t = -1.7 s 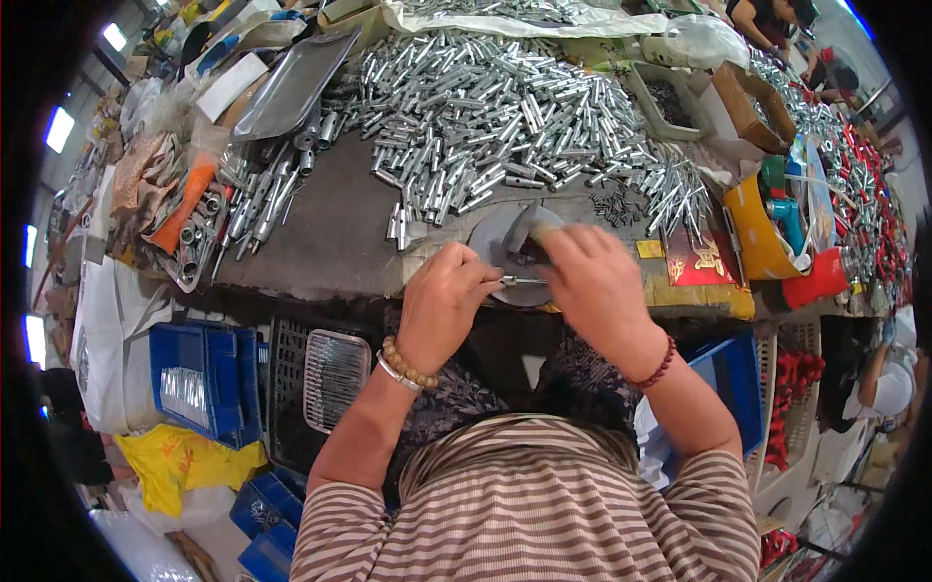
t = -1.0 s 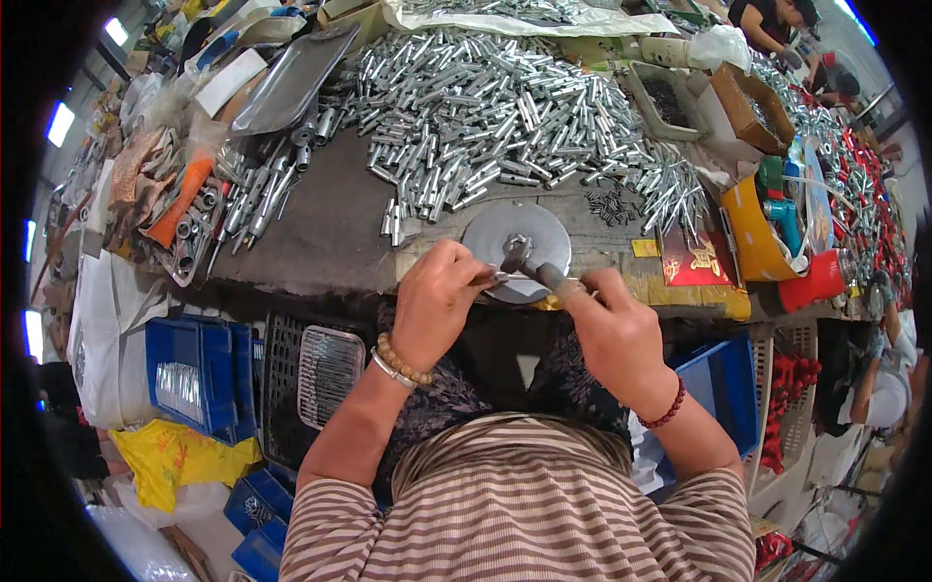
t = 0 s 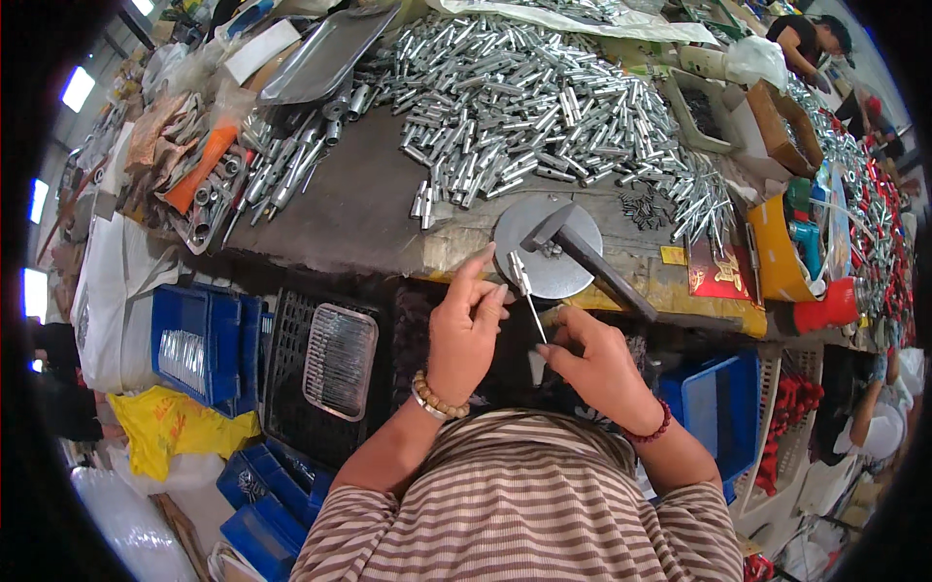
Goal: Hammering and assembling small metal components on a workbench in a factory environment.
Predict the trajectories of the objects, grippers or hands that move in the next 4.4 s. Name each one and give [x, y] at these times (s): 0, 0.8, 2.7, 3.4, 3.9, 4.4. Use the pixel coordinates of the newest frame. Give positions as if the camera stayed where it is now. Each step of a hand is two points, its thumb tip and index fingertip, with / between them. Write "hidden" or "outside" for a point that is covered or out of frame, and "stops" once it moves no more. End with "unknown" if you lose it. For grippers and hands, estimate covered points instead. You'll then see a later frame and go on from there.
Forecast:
chrome socket with hinged rod: [526, 290] [339, 377] hidden hidden hidden hidden
chrome socket tube: [427, 214] [427, 214] [451, 191] [552, 252] [563, 240] [576, 257]
left hand: [500, 293]/[490, 249] [345, 374]/[330, 368] [467, 208]/[456, 197] [551, 261]/[547, 245] [567, 253]/[553, 244] [572, 262]/[559, 258]
right hand: [543, 352]/[557, 334] [520, 368]/[512, 337] [708, 252]/[717, 228] [684, 263]/[685, 242] [604, 260]/[599, 243] [625, 270]/[621, 255]

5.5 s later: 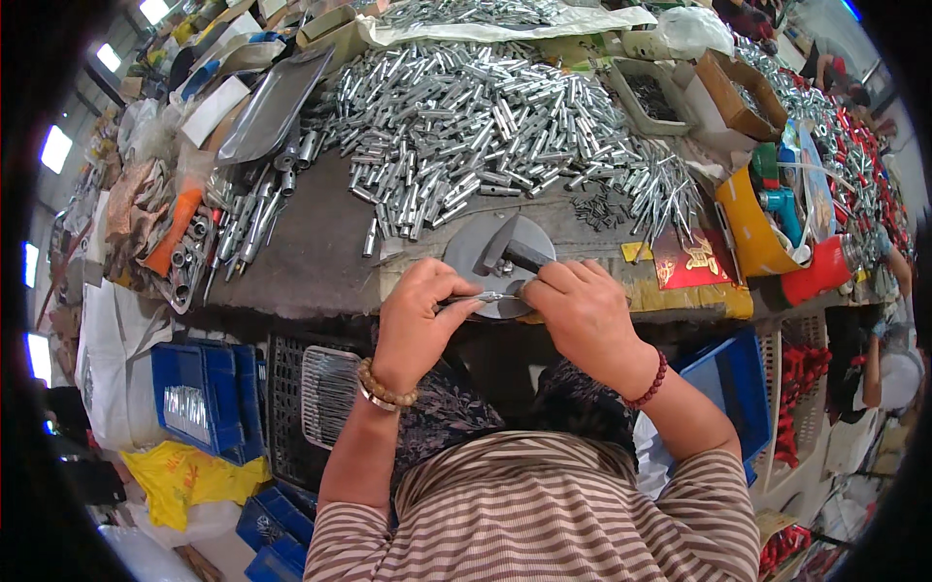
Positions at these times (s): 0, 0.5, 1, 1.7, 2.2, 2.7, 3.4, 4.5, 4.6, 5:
hammer with dark handle: [530, 259] [530, 259] [530, 259] [530, 259] [530, 259] [540, 262] [548, 279] [538, 266] stops
chrome socket tube: [469, 298] [483, 299] [484, 297] [489, 294] [484, 294] [488, 295] [485, 299] [484, 294] [478, 303] [418, 328]
thin steel rod: [508, 297] [507, 300] [531, 294] [509, 296] [500, 297] [534, 301] [522, 296] [505, 339] [498, 348] [452, 374]
left hand: [474, 306]/[473, 290] [474, 309]/[474, 294] [476, 305]/[473, 292] [478, 300]/[473, 294] [477, 301]/[472, 294] [476, 300]/[472, 290] [473, 302]/[475, 291] [467, 318]/[443, 273] [466, 323]/[439, 278] [428, 353]/[404, 323]
right hand: [541, 307]/[533, 296] [534, 301]/[528, 292] [530, 214]/[522, 202] [506, 285]/[496, 245] [507, 287]/[494, 260] [555, 277]/[551, 246] [565, 309]/[545, 275] [515, 369]/[516, 348] [506, 378]/[505, 357] [489, 391]/[476, 357]

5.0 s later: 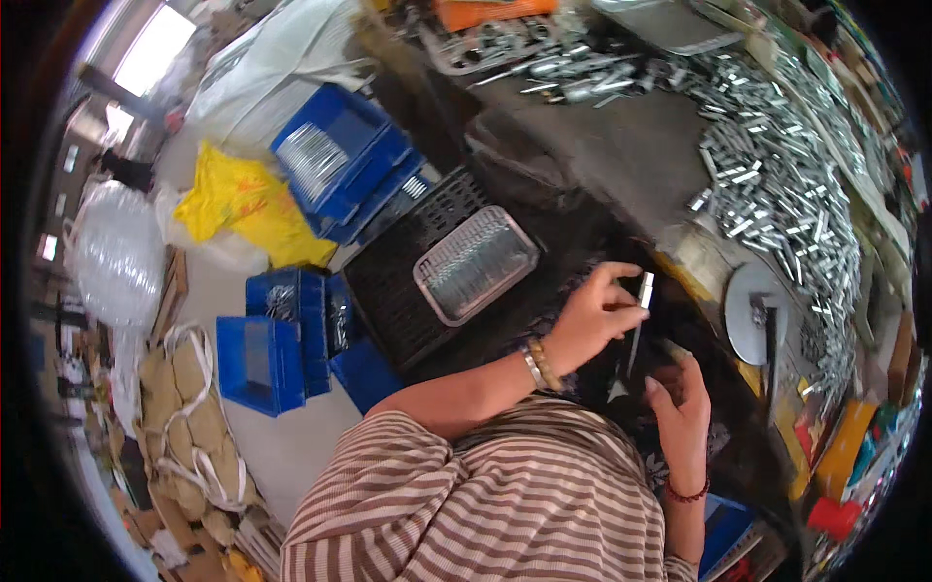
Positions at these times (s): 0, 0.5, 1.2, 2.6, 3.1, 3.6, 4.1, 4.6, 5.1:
chrome socket tube: [645, 290] [423, 280] hidden hidden hidden hidden hidden hidden hidden
thin steel rod: [635, 346] [439, 302] hidden hidden hidden hidden hidden hidden hidden
chrome socket tube: [700, 199] [700, 199] [700, 199] [726, 312] [719, 310] [716, 308] [722, 312] stops
thin steel rod: hidden hidden hidden [810, 398] [743, 342] [736, 341] [737, 333] [738, 344] [741, 345]
left hand: [639, 315]/[633, 274] [436, 287]/[422, 274] [453, 216]/[446, 213] [723, 322]/[727, 306] [714, 317]/[719, 304] stops
right hand: [649, 385]/[662, 352] [638, 382]/[646, 354] [635, 386]/[642, 363] [807, 415]/[825, 394] [751, 369]/[759, 361] [748, 374]/[749, 364] [745, 364]/[745, 355] [796, 350]/[804, 348] [791, 345]/[797, 343]

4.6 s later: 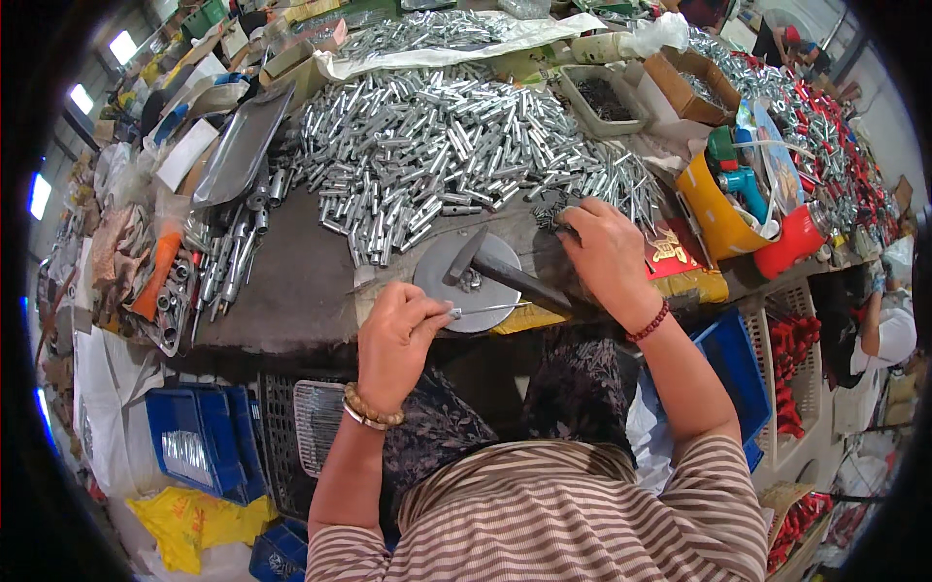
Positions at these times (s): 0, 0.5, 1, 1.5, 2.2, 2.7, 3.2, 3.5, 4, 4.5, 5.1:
hammer with dark handle: [513, 278] [513, 278] [513, 278] [513, 278] [501, 304] [514, 272] stops
chrome socket tube: [450, 313] [453, 311] [457, 307] [456, 306] [454, 308] [456, 311] [459, 311] [437, 321] [324, 467] [324, 452] hidden
thin steel rod: [495, 307] [497, 306] [469, 307] [469, 308] [480, 314] [488, 318] [480, 354] [458, 373] [348, 472] hidden hidden
left hand: [441, 318]/[442, 305] [445, 316]/[443, 304] [447, 314]/[444, 303] [446, 314]/[443, 305] [445, 316]/[445, 302] [444, 320]/[447, 305] [445, 332]/[419, 295] [432, 354]/[401, 325] [332, 463]/[321, 463] [327, 454]/[315, 457] [347, 285]/[330, 267]
right hand: [564, 235]/[568, 227] [550, 243]/[551, 236] [477, 308]/[475, 299] [486, 310]/[478, 294] [537, 326]/[504, 307] [519, 323]/[519, 312] [489, 382]/[492, 363] [479, 392]/[468, 368] [482, 391]/[472, 373] [494, 386]/[483, 369] [481, 400]/[473, 377]

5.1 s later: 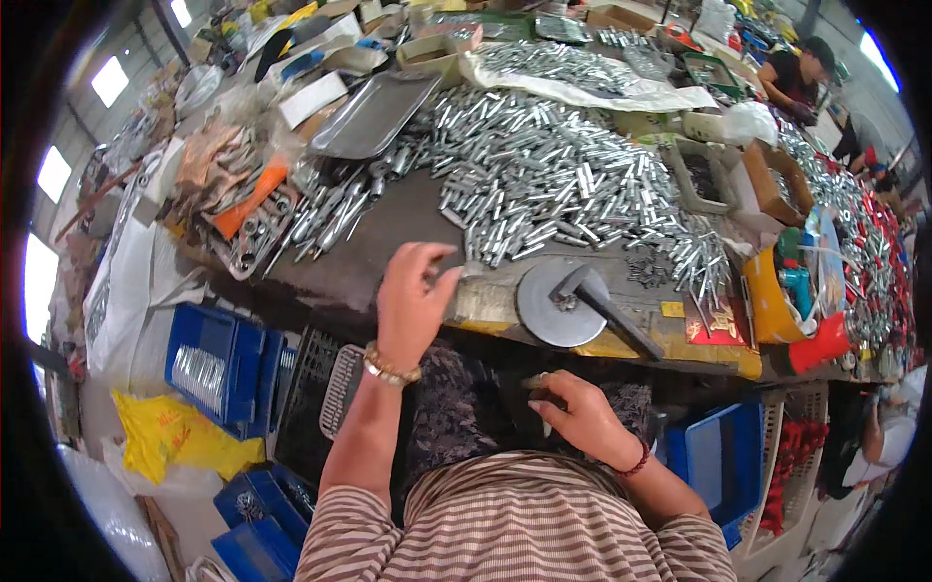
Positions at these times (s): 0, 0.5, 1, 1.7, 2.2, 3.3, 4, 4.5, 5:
chrome socket tube: hidden hidden [509, 291] [541, 316] stops
thin steel rod: [702, 317] [702, 317] [693, 304] [576, 324] [576, 322] [587, 328] [564, 322] [565, 322] [557, 319]
left hand: [452, 272]/[442, 252] [480, 261]/[476, 235] [505, 297]/[511, 284] [539, 323]/[538, 310] [536, 325]/[541, 312] [532, 327]/[540, 312] [540, 327]/[541, 313] unknown
right hand: [536, 408]/[535, 387] [598, 403]/[598, 383] [701, 323]/[704, 303] [595, 336]/[598, 332] [598, 335]/[598, 327] [632, 286]/[638, 282] [566, 326]/[573, 315] stops

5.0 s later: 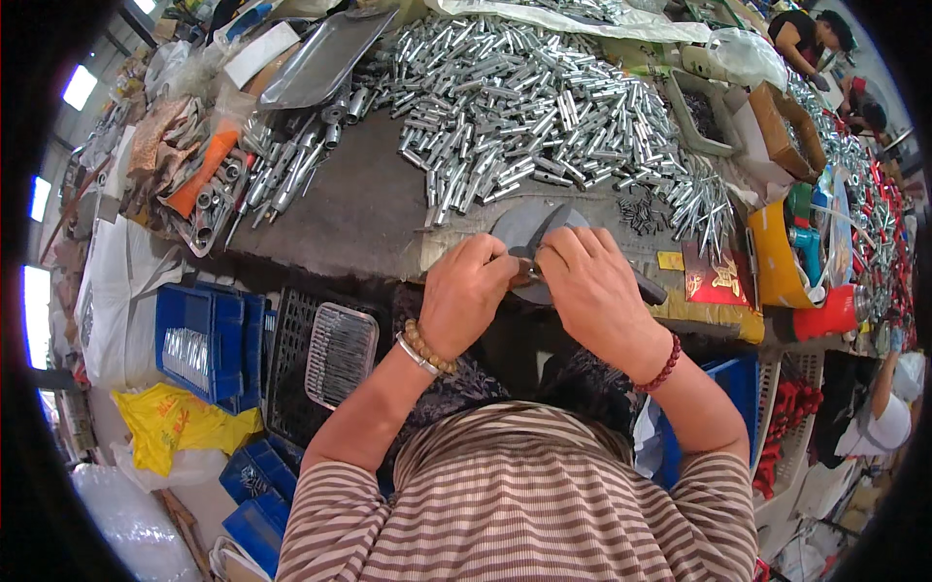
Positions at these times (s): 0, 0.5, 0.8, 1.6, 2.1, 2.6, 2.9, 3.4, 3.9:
thin steel rod: [537, 272] [538, 270] [538, 272] [548, 273] [560, 277] [545, 278] stops
right hand: [555, 277]/[550, 262] [554, 273]/[548, 264] [553, 274]/[547, 264] [568, 272]/[558, 258] [590, 277]/[592, 254] [568, 288]/[571, 278] [567, 288]/[567, 278] [556, 275]/[548, 260] [552, 281]/[555, 263]

